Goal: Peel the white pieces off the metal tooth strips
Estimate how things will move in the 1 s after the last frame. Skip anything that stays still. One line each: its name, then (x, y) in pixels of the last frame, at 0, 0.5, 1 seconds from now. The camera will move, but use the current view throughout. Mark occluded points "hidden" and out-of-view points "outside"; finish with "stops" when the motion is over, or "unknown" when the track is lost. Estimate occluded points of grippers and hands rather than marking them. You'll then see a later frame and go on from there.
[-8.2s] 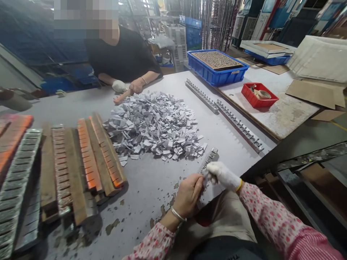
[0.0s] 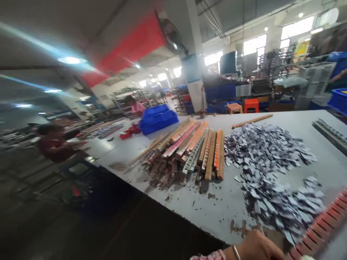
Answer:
orange slotted strip: hidden (315, 244) (342, 246)

